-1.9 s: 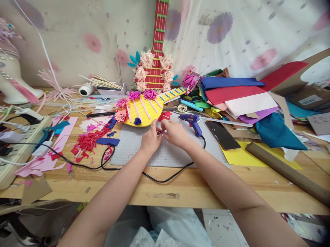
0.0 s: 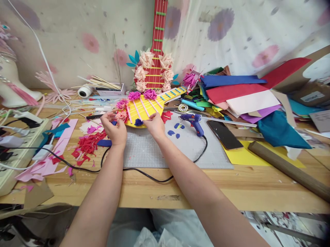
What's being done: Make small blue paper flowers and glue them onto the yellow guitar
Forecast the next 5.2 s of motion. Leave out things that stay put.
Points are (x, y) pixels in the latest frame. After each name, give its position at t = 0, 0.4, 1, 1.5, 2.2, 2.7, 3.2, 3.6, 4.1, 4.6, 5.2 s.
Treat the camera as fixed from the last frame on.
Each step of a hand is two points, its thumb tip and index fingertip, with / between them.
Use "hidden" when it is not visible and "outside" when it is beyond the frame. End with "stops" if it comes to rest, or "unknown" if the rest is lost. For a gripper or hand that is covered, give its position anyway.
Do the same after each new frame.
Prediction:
small blue paper petal: (114, 123) (114, 123) (114, 123) (122, 123) (128, 124) (134, 125) (145, 127) (154, 129) (164, 131) (166, 131) (159, 131)
left hand: (119, 121)/(113, 115) (118, 121)/(113, 115) (118, 122)/(114, 115) (125, 121)/(122, 115) (131, 122)/(129, 115) (139, 123)/(138, 118) (160, 137)/(164, 126) (162, 135)/(164, 126) (163, 132)/(163, 132) (167, 131)/(163, 129) (161, 131)/(157, 131)
right hand: (145, 122)/(150, 118) (147, 122)/(149, 119) (145, 125)/(142, 119) (144, 124)/(146, 116) (145, 121)/(148, 114) (176, 122)/(175, 118) (176, 133)/(173, 129) (172, 130)/(174, 127) (167, 133)/(169, 129) (167, 130)/(172, 127) (185, 131)/(191, 131)

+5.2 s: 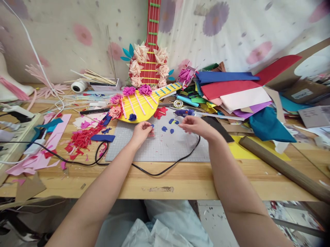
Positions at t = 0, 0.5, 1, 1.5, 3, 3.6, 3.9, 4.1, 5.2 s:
blue hot glue gun: (187, 113) (187, 114) (177, 123) (174, 125) (190, 115) stops
small blue paper petal: (153, 126) (153, 127) (153, 126) (152, 127) (154, 127) (146, 116) (148, 119) (145, 118) (139, 115)
left hand: (155, 126)/(151, 126) (156, 127)/(153, 127) (153, 127)/(151, 127) (152, 128)/(151, 127) (155, 127)/(153, 127) (145, 116)/(143, 116) (148, 118)/(145, 120) (146, 120)/(144, 120) (138, 121)/(139, 117)
right hand: (177, 126)/(184, 126) (181, 116)/(184, 118) (170, 128)/(173, 131) (168, 131)/(169, 130) (182, 118)/(185, 122) (188, 130)/(198, 128) (162, 125)/(165, 125) (148, 121)/(149, 120) (142, 111)/(138, 108)

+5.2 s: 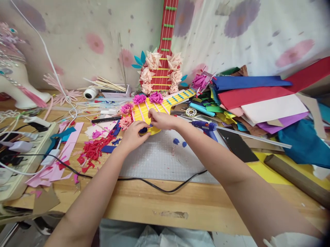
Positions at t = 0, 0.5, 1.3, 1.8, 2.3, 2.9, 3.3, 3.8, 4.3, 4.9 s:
left hand: (149, 133)/(150, 129) (144, 132)/(146, 132) (143, 132)/(145, 132) (138, 124)/(138, 118) (146, 118)/(146, 113) (158, 127)/(159, 122) (172, 142)/(168, 134) (173, 142)/(162, 135) (169, 143)/(167, 136) (170, 142)/(168, 139)
right hand: (154, 122)/(150, 118) (149, 124)/(144, 121) (147, 124)/(143, 121) (169, 124)/(165, 120) (180, 134)/(176, 129) (178, 140)/(176, 134) (176, 139)/(177, 130) (172, 138)/(176, 132) (175, 136)/(179, 131) (176, 142)/(175, 132)

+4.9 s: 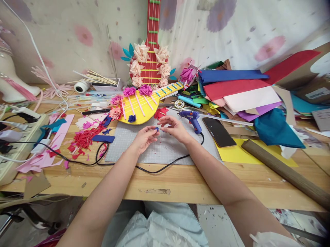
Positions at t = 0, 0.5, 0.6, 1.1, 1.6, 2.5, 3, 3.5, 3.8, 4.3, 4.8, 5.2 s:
blue hot glue gun: (191, 117) (191, 117) (191, 117) (176, 125) (173, 127) (172, 126) (172, 127) (173, 127) (174, 127) (173, 127) (188, 118) (190, 118)
small blue paper petal: (157, 129) (154, 127) (153, 127) (152, 128) (152, 128) (153, 128) (152, 129) (152, 128) (152, 128) (153, 128) (154, 127) (127, 109)
left hand: (157, 130)/(155, 127) (154, 127)/(152, 127) (153, 127)/(151, 127) (153, 128)/(150, 128) (152, 128)/(150, 128) (153, 129)/(151, 128) (153, 129)/(151, 129) (152, 129)/(150, 128) (153, 129)/(150, 128) (153, 129)/(151, 129) (155, 128)/(150, 125) (128, 110)/(119, 108)
right hand: (161, 128)/(161, 121) (193, 128)/(201, 127) (188, 124)/(194, 123) (172, 130)/(173, 129) (168, 132)/(169, 132) (168, 132)/(168, 130) (168, 132)/(168, 129) unknown

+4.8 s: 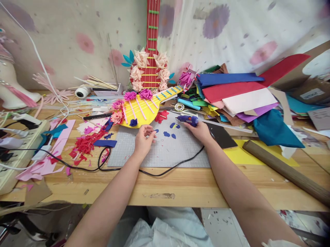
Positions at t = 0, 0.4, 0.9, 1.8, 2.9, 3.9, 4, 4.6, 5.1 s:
small blue paper petal: (156, 130) (128, 113) (131, 122) (138, 129) (136, 117) (136, 120) (135, 120) (135, 122) (135, 123)
left hand: (156, 131)/(151, 128) (130, 114)/(121, 112) (132, 131)/(133, 117) (139, 129)/(137, 118) (134, 127)/(137, 125) (129, 126)/(135, 125) (127, 124)/(133, 121) (129, 123)/(136, 116) (129, 123)/(136, 117)
right hand: (184, 123)/(188, 126) (190, 131)/(199, 130) (148, 126)/(150, 121) (140, 128)/(144, 121) (139, 117)/(141, 113) (138, 120)/(140, 115) (138, 120)/(140, 115) (139, 121)/(141, 118) (139, 123)/(141, 118)

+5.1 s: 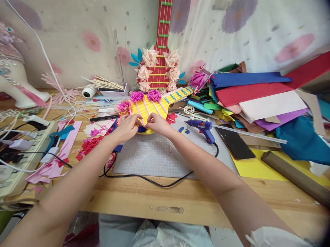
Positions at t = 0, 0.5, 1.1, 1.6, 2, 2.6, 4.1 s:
left hand: (135, 127)/(143, 120) (133, 123)/(139, 113) (144, 124)/(148, 117) (148, 116)/(146, 124) (150, 118)/(147, 125) (153, 111)/(155, 108) (170, 146)/(172, 143)
right hand: (146, 127)/(148, 122) (174, 128)/(171, 125) (182, 135)/(182, 134) (182, 135)/(183, 133) (183, 135)/(183, 133) (183, 135)/(183, 133) (178, 135)/(180, 130)

